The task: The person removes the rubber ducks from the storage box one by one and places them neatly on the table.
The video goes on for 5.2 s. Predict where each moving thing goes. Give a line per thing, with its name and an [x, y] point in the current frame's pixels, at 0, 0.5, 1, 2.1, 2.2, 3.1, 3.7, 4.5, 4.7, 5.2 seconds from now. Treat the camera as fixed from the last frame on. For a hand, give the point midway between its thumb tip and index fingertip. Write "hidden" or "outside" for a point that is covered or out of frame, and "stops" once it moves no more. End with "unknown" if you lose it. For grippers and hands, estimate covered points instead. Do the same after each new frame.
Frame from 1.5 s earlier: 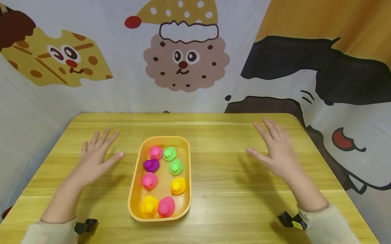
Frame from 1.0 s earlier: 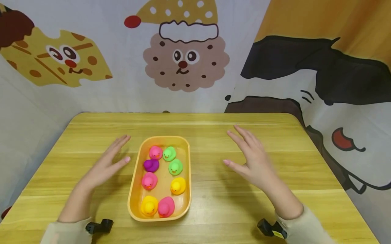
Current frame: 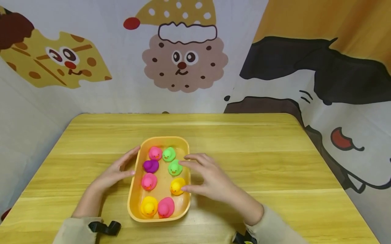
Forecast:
yellow rubber duck: [178, 186] [178, 186] [178, 187] [176, 188] [176, 188] [177, 178] [182, 169] [198, 155] [200, 152] [201, 153]
right hand: [181, 176] [173, 186] [173, 188] [173, 190] [173, 189] [177, 179] [183, 171] [199, 155] [201, 153] [203, 153]

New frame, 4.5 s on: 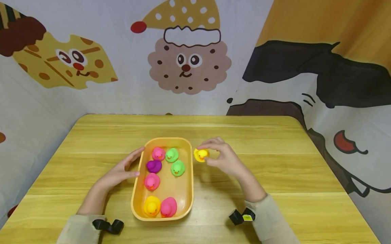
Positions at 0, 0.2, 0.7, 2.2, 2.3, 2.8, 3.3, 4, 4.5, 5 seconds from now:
right hand: [202, 155] [204, 153] [206, 154] [205, 159] [205, 159] [205, 158] [198, 157] [178, 182] [166, 198] [164, 206]

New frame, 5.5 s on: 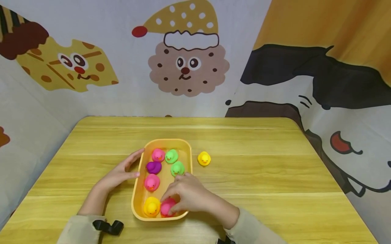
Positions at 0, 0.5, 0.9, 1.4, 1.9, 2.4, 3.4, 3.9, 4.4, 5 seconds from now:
pink rubber duck: [168, 207] [169, 208] [169, 206] [169, 203] [168, 201] [175, 188] [202, 163] [212, 157] [218, 156] [219, 159]
right hand: [165, 211] [165, 212] [166, 210] [168, 207] [168, 203] [175, 191] [204, 165] [214, 159] [221, 157] [221, 160]

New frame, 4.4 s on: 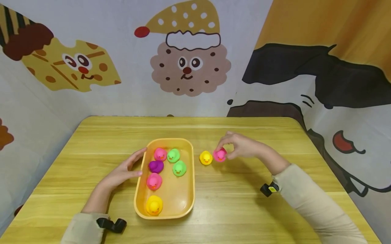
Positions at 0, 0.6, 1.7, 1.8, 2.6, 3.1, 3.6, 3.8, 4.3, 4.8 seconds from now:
right hand: [222, 156] [223, 160] [221, 159] [221, 158] [216, 151] [199, 161] [180, 176] [173, 183] [160, 197] [155, 205]

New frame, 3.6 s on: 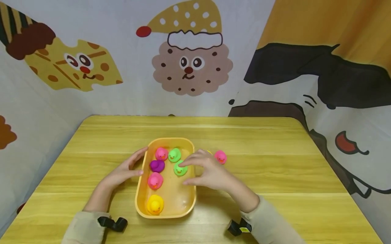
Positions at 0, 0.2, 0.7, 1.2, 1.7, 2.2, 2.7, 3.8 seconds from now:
yellow rubber duck: [156, 204] [156, 204] [156, 204] [156, 204] [156, 205] [155, 206] [156, 203] [163, 182]
right hand: [182, 177] [174, 183] [161, 197] [156, 205] [154, 209] [153, 211] [153, 208] [163, 185]

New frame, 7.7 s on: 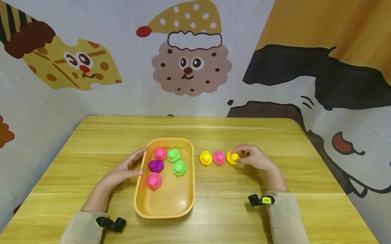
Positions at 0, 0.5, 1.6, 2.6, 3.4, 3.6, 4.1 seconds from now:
right hand: [235, 158] [235, 158] [214, 151] [166, 175] [153, 183] stops

